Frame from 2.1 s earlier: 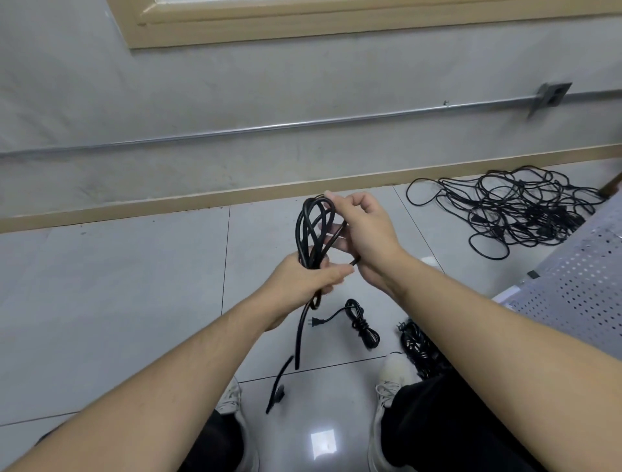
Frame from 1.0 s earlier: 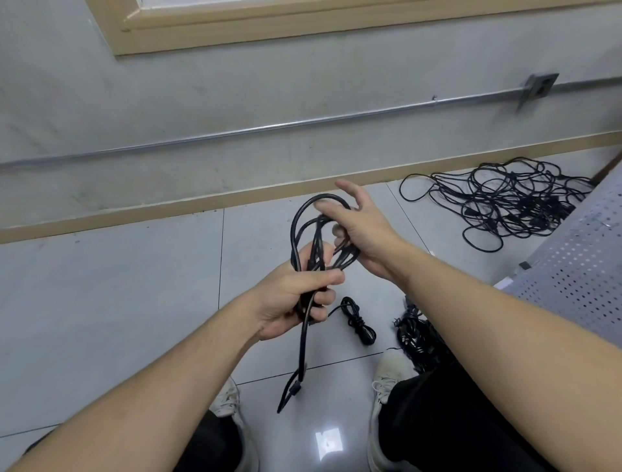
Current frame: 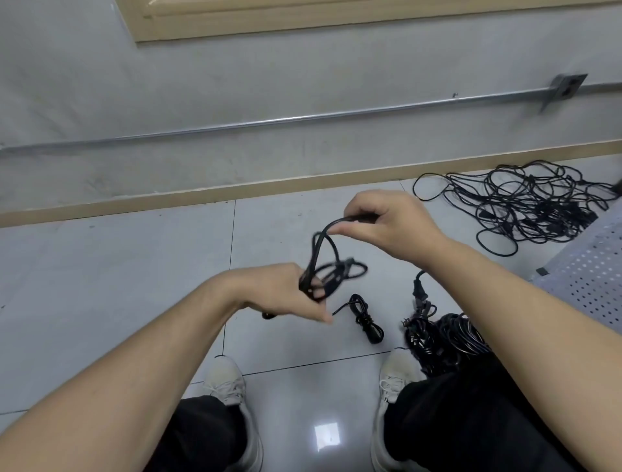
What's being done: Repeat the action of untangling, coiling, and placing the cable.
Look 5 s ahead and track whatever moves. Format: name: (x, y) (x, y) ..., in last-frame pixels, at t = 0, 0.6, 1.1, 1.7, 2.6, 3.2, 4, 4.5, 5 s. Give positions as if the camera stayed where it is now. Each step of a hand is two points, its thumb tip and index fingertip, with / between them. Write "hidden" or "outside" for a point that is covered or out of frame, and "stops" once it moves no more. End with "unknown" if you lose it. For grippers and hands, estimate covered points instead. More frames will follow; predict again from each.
black power cable: (319, 276) (308, 243) (285, 237) (332, 286) (352, 284) (292, 216) (339, 250) (285, 221) (335, 284)
left hand: (332, 315)/(310, 309) (317, 277)/(311, 269) (304, 257)/(288, 247) (350, 318)/(315, 305) (343, 285)/(335, 274) (275, 211)/(266, 198) (326, 234)/(328, 264) (293, 228)/(276, 205) (320, 298)/(338, 262)
right hand: (328, 227)/(351, 227) (340, 223)/(357, 234) (327, 263)/(339, 269) (313, 276)/(330, 258) (333, 248)/(347, 255) (307, 256)/(325, 273) (329, 239)/(332, 250) (327, 260)/(350, 270) (326, 238)/(337, 237)

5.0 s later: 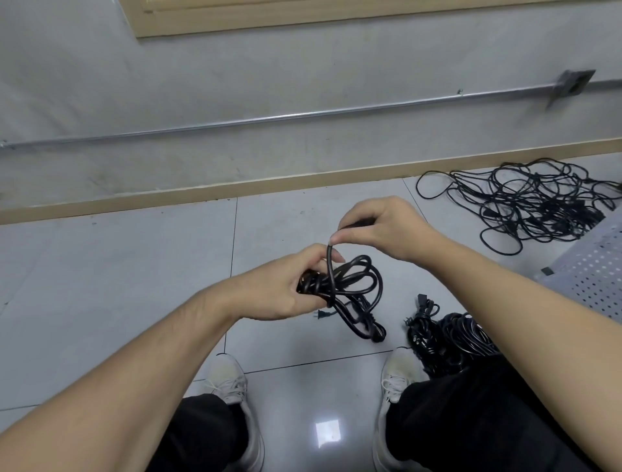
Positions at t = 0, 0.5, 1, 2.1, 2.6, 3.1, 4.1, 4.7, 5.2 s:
black power cable: (338, 284) (324, 237) (317, 223) (325, 261) (336, 263) (326, 247) (326, 261) (321, 253) (361, 252)
left hand: (323, 298)/(340, 261) (307, 252)/(326, 231) (303, 233)/(319, 219) (318, 234)/(345, 234) (341, 248)/(343, 231) (320, 233)/(318, 214) (319, 235)/(347, 216) (319, 229)/(342, 218) (372, 237)/(381, 223)
right hand: (329, 237)/(340, 236) (330, 253)/(318, 245) (328, 245)/(332, 213) (332, 186)/(351, 198) (331, 196)/(349, 204) (359, 204)/(354, 228) (354, 246)/(345, 253) (348, 241)/(331, 236) (374, 223)/(377, 215)

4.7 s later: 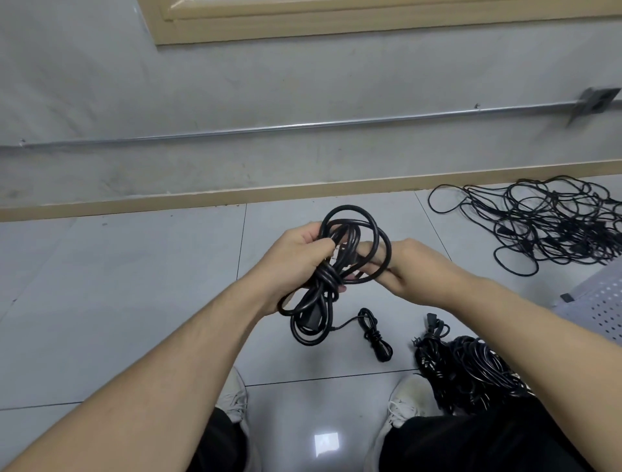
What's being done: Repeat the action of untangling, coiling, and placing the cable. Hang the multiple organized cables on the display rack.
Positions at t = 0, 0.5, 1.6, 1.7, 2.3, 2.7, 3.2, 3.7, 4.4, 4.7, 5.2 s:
black power cable: (331, 274) (369, 277) (430, 271) (427, 272) (391, 289) (411, 284) (429, 310) (387, 338) (391, 326) stops
small black cable bundle: (434, 333) (434, 333) (434, 333) (434, 333) (434, 333) (434, 333) (434, 333) (434, 333) (437, 335) (444, 318) (545, 254)
large thick black cable coil: (481, 363) (481, 363) (481, 363) (481, 363) (481, 363) (481, 363) (481, 363) (486, 364) (482, 369) (484, 366) (612, 285)
left hand: (330, 249)/(354, 239) (385, 259)/(396, 245) (475, 244)/(480, 223) (466, 244)/(479, 232) (404, 260)/(422, 252) (432, 259)/(451, 249) (438, 301)/(438, 284) (412, 316)/(408, 307) (444, 341)/(433, 339) (455, 328)/(444, 324) (583, 252)/(587, 266)
right hand: (360, 263)/(342, 257) (388, 246)/(391, 237) (473, 246)/(468, 229) (471, 245)/(463, 235) (418, 266)/(416, 256) (436, 245)/(437, 246) (443, 263)/(443, 281) (483, 350)/(483, 333) (484, 388)/(491, 346) (493, 384)/(504, 356) (579, 286)/outside

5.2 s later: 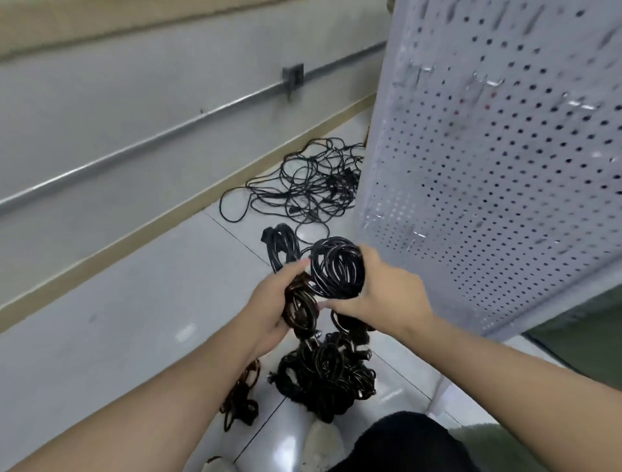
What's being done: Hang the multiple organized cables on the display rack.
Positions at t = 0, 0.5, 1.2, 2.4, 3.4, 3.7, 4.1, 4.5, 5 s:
small black cable bundle: (291, 275) (408, 184) hidden outside outside outside outside outside outside
large thick black cable coil: (341, 280) (517, 245) hidden outside outside outside outside stops
left hand: (309, 265)/(321, 271) (511, 206)/(466, 148) unknown
right hand: (319, 302)/(354, 245) outside/(590, 150) unknown

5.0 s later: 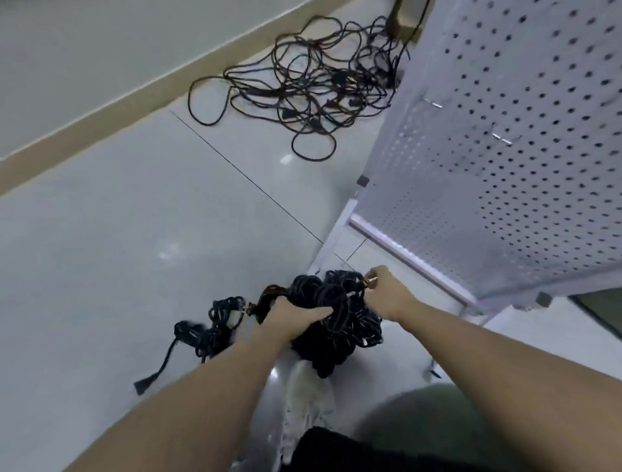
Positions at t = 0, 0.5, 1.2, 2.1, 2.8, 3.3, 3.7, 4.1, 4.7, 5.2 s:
slim black cable bundle: (306, 297) (298, 318) (293, 265) hidden hidden hidden hidden hidden hidden hidden
thick black cable bundle with white-marked plug: (355, 304) (352, 303) (364, 282) hidden hidden hidden hidden hidden hidden hidden
left hand: (339, 307)/(300, 308) (297, 314)/(297, 308) (288, 248)/(293, 255) unknown
right hand: (364, 295)/(367, 281) (343, 318)/(359, 296) (375, 271)/(370, 267) unknown

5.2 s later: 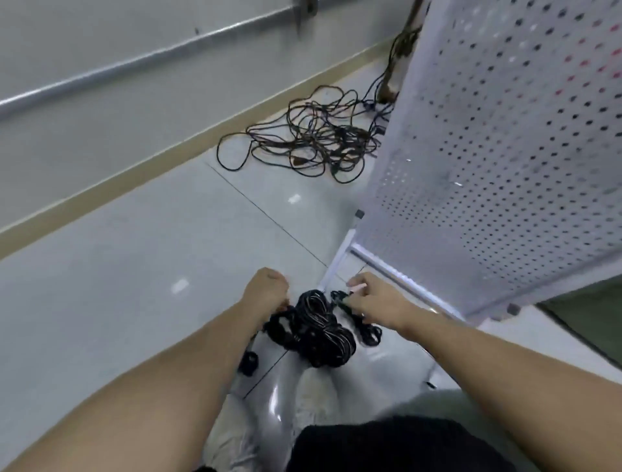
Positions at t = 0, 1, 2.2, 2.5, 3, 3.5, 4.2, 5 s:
black cable bundle with protruding plug: (284, 329) (301, 275) outside outside outside stops
medium black cable coil: (326, 326) (359, 278) outside outside outside (581, 35) stops
medium black cable bundle: hidden (339, 319) (339, 319) (339, 319) (339, 319) (339, 319) (323, 321) (361, 267)
thin black cable bundle: (362, 326) (362, 326) (362, 326) (362, 326) (362, 326) (362, 326) (352, 310) (409, 243)
left hand: (282, 290)/(285, 290) (309, 283)/(303, 279) outside (473, 3)/outside (436, 15)/outside (335, 213)/(343, 201) (340, 310)/(323, 325) (357, 274)/(360, 261)
right hand: (345, 304)/(349, 290) (344, 289)/(368, 249) (587, 17)/outside outside (550, 9)/outside (460, 207)/(513, 179) (348, 315)/(360, 303) (386, 277)/(406, 254)

